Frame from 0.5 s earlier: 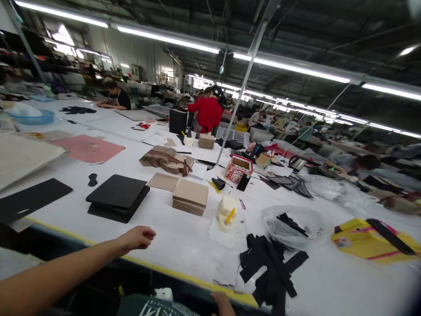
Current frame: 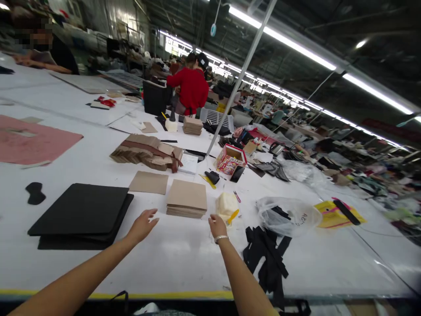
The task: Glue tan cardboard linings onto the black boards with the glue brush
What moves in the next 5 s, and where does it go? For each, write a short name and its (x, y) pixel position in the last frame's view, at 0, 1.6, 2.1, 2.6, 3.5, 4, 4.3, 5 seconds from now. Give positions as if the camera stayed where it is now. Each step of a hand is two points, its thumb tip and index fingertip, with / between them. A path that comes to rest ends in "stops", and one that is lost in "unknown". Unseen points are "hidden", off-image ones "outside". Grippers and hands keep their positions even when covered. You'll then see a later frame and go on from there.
tan cardboard sheet: (187, 194) (162, 251) (163, 249) (157, 249) stops
small pink thread snips: (237, 197) (238, 197) hidden hidden (181, 266) stops
left hand: (158, 217)/(157, 211) (155, 251)/(150, 235) (160, 258)/(156, 236) (164, 261)/(163, 239) (170, 269)/(174, 247) stops
right hand: (210, 219)/(210, 216) (246, 196)/(246, 195) unknown

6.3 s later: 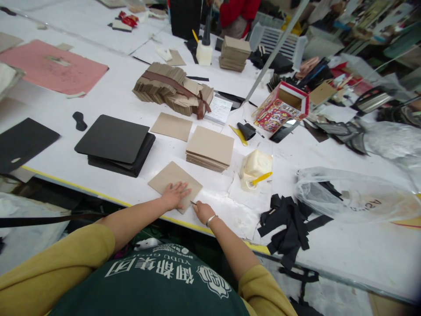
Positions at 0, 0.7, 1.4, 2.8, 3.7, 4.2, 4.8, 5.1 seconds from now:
tan cardboard sheet: (175, 186) (175, 186) (176, 186) (178, 184) (177, 182) (177, 183) (167, 166) (171, 201)
small pink thread snips: (194, 204) (193, 204) (193, 203) (191, 204) (192, 201) (195, 200) (210, 187) (181, 181)
left hand: (183, 207)/(191, 190) (183, 207)/(191, 190) (183, 207)/(191, 190) (183, 209)/(194, 191) (185, 206)/(195, 188) (185, 207)/(194, 187) (159, 171)/(163, 163) (154, 176)/(163, 169)
right hand: (193, 206)/(196, 208) (193, 206)/(197, 206) (193, 203)/(196, 210) (190, 203)/(192, 207) (193, 200)/(193, 204) (197, 195)/(194, 206) (207, 191)/(209, 198) (180, 186)/(183, 190)

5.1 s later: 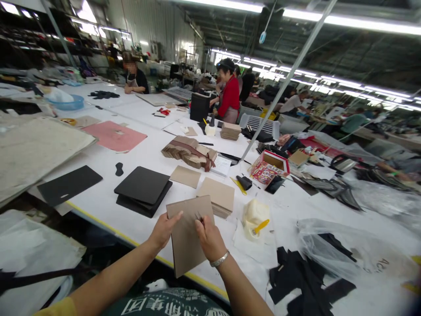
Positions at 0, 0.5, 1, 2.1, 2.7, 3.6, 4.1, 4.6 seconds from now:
tan cardboard sheet: (191, 233) (190, 243) (189, 241) (184, 241) (188, 237) (175, 237) (145, 230) (134, 237)
small pink thread snips: (199, 218) (191, 217) (191, 214) (186, 213) (184, 212) (176, 210) (154, 204) (144, 207)
left hand: (183, 212)/(186, 208) (179, 216)/(186, 216) (180, 215)/(185, 214) (174, 214)/(180, 211) (176, 221)/(179, 215) (166, 213)/(170, 204) (138, 211)/(150, 209) (119, 216)/(133, 208)
right hand: (198, 221)/(199, 225) (191, 220)/(193, 223) (190, 219)/(192, 222) (185, 218)/(188, 221) (184, 217)/(186, 220) (178, 215)/(180, 218) (152, 210)/(155, 213) (140, 218)/(139, 212)

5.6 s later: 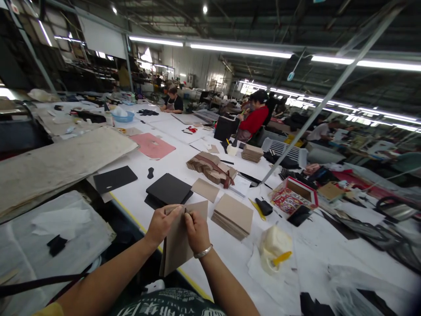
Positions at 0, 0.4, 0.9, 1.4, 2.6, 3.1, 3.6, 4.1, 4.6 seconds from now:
tan cardboard sheet: (183, 235) (183, 234) (183, 234) (189, 240) (192, 241) stops
small pink thread snips: (186, 212) (187, 210) (187, 211) (199, 215) hidden (195, 214) stops
left hand: (181, 208)/(182, 203) (181, 206)/(183, 203) (181, 207)/(182, 206) (187, 211)/(189, 213) (190, 215)/(192, 216) (188, 210)/(190, 211) (187, 210)/(188, 211) (187, 212)/(189, 212) (190, 211)/(191, 211)
right hand: (187, 214)/(186, 221) (187, 214)/(186, 219) (188, 214)/(188, 223) (197, 220)/(197, 226) unknown

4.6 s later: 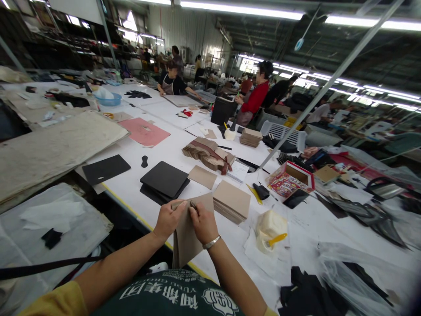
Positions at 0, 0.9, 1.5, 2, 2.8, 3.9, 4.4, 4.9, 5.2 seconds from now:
tan cardboard sheet: (191, 230) (191, 224) (187, 225) (188, 231) (192, 238) (182, 225) (175, 216) (177, 201) (175, 204)
small pink thread snips: (193, 205) (193, 204) (189, 205) (191, 208) (188, 213) (184, 205) (195, 200) (203, 200) (208, 200)
left hand: (186, 202)/(187, 202) (189, 201)/(191, 201) (185, 202)/(186, 203) (184, 204)/(185, 205) (187, 209)/(189, 209) (177, 200)/(179, 200) (164, 196)/(168, 199) (182, 213)/(184, 205) (182, 223)/(188, 216)
right hand: (191, 208)/(192, 212) (194, 206)/(192, 213) (191, 208)/(191, 214) (192, 211)/(192, 214) (188, 216)/(186, 215) (183, 208)/(183, 212) (188, 204)/(190, 205) (206, 197)/(203, 201) (201, 199)/(205, 207)

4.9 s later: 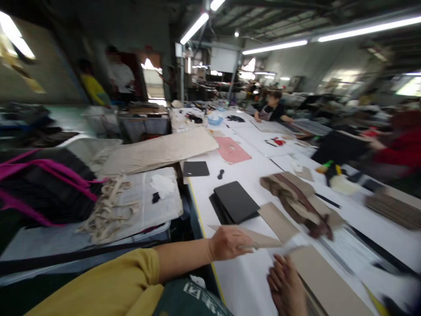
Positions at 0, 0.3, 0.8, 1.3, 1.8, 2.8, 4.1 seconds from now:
tan cardboard sheet: (249, 237) (242, 236) (251, 240) (257, 241) (263, 258) (254, 278) (255, 274)
small pink thread snips: (280, 258) (286, 262) (294, 269) (281, 291) (269, 312) outside (248, 311)
left hand: (251, 255)/(254, 246) (243, 265)/(253, 262) (244, 274)/(255, 256) (256, 262)/(253, 254) (264, 286)/(258, 274) (243, 307)/(256, 298) (245, 305)/(265, 313)
right hand: (285, 256)/(276, 258) (276, 254)/(277, 269) (282, 262)/(286, 276) unknown

